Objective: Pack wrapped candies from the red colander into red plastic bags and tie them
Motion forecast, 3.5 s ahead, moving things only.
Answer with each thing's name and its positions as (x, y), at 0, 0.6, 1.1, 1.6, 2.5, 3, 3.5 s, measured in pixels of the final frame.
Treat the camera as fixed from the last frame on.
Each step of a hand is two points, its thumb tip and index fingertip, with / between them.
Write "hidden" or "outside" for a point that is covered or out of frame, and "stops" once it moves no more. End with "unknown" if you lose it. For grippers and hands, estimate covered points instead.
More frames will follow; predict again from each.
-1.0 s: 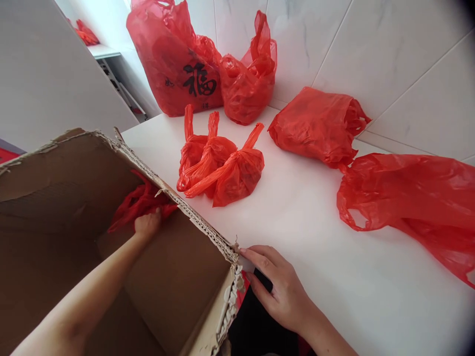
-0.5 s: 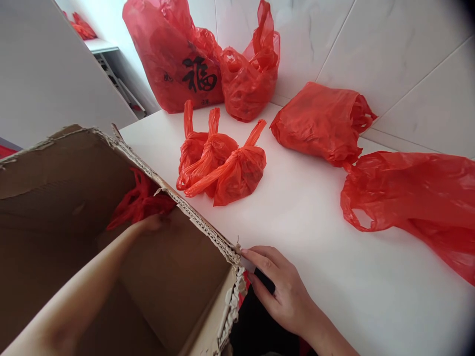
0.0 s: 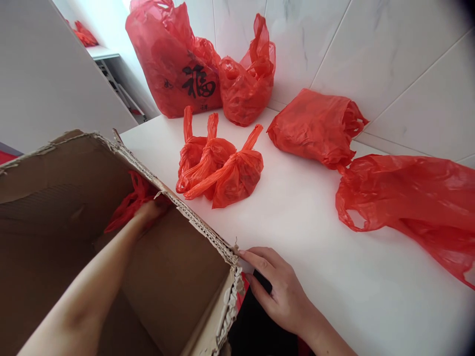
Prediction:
small tied red bag: (137, 201) (122, 213) stops
small tied red bag: (238, 175) (238, 177) (115, 203) (157, 218) (153, 232) hidden hidden
small tied red bag: (214, 158) (214, 158) (214, 158) (214, 158) (223, 142) (129, 232) (160, 222)
left hand: (164, 193)/(159, 192) (246, 164)/(231, 168) (101, 185)/(118, 183) (156, 215)/(154, 212) (205, 128)/(208, 134) (134, 212)/(139, 215) (167, 214)/(164, 210)
right hand: (255, 276)/(239, 253) (255, 277)/(239, 256) (255, 276)/(240, 257) (255, 273)/(240, 256) (254, 275)/(238, 258) (255, 273)/(240, 262) (255, 272)/(241, 264)

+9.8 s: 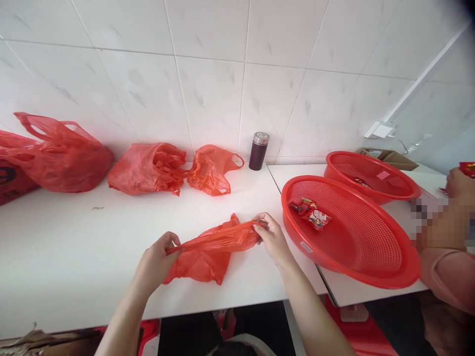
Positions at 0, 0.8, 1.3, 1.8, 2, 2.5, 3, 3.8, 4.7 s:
red plastic carrier bag: (212, 251) (220, 246) (224, 250) (227, 258) (225, 267) (227, 244) (225, 236) (227, 242) (234, 254)
left hand: (183, 248)/(178, 248) (166, 232)/(162, 233) (186, 223)/(185, 224) (207, 242)/(210, 250) (204, 240)/(206, 243) (219, 242)/(220, 235) (202, 242)/(212, 235) (207, 235)/(213, 221) (209, 242)/(203, 227)
right hand: (254, 223)/(254, 222) (238, 261)/(229, 257) (241, 250)/(221, 254) (245, 263)/(223, 275) (244, 251)/(237, 254) (244, 242)/(234, 218) (252, 224)/(243, 219) (237, 257)/(232, 236) (292, 216)/(287, 209)

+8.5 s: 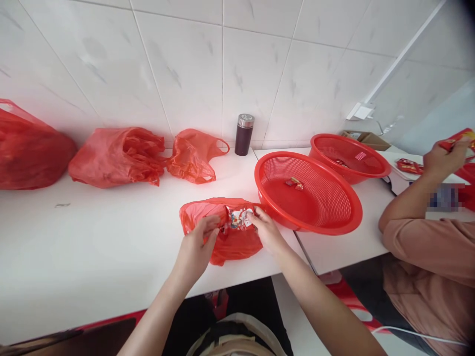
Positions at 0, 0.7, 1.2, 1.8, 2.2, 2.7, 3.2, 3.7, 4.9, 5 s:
red plastic carrier bag: (223, 231) (226, 226) (219, 220) (216, 222) (216, 222) (216, 222) (216, 222) (203, 219) (185, 244) (192, 240)
small bunch of wrapped candies: (295, 183) (295, 184) (296, 184) (234, 208) (237, 211) (236, 218) (230, 232) hidden hidden hidden
left hand: (220, 232)/(222, 221) (231, 255)/(232, 234) (225, 245)/(222, 227) (205, 226)/(206, 219) (182, 237)/(183, 233) (180, 234)/(179, 229) (184, 208)/(172, 199) (142, 189)/(140, 194) (147, 231)/(138, 241) (158, 237)/(145, 248)
right hand: (247, 214)/(243, 212) (276, 186)/(268, 177) (296, 192)/(292, 189) (236, 214)/(229, 211) (240, 212)/(233, 201) (243, 208)/(233, 202) (271, 236)/(268, 228) (261, 190)/(260, 195) (228, 253)/(224, 224) (233, 245)/(230, 229)

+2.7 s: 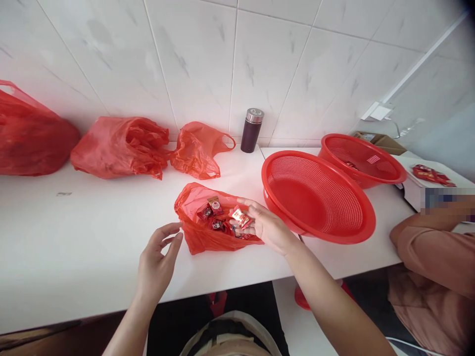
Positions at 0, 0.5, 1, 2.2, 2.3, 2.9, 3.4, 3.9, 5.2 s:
red plastic carrier bag: (215, 221) (215, 221) (207, 220) (186, 243) (193, 239) (188, 230) (173, 238) (178, 257) (205, 243)
small bunch of wrapped candies: (240, 218) (233, 231) hidden hidden hidden hidden hidden hidden hidden
left hand: (181, 231)/(180, 226) (186, 205)/(174, 194) (142, 184)/(140, 188) (146, 229)/(137, 239) (158, 236)/(144, 246) (149, 254)/(147, 249) (53, 142)/(81, 156) (153, 156)/(169, 132) (192, 183)/(210, 174)
right hand: (248, 208)/(238, 201) (277, 239)/(273, 230) (271, 192)/(269, 196) (230, 254)/(227, 223) (236, 245)/(233, 228) (240, 226)/(236, 220) (256, 152)/(251, 158) (223, 135)/(223, 150) (206, 189)/(200, 193)

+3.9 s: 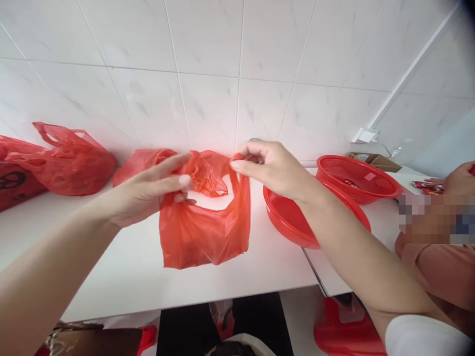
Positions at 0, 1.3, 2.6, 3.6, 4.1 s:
red plastic carrier bag: (206, 233) (219, 236) (220, 218) (223, 220) (223, 221)
left hand: (193, 175)/(198, 161) (210, 194)/(222, 188) (212, 212)/(211, 204) (217, 210)/(211, 216) (215, 214)/(208, 217)
right hand: (232, 163)/(232, 171) (220, 197)/(215, 201) (232, 204)/(237, 203) (237, 211)/(236, 209) (236, 207)/(236, 208)

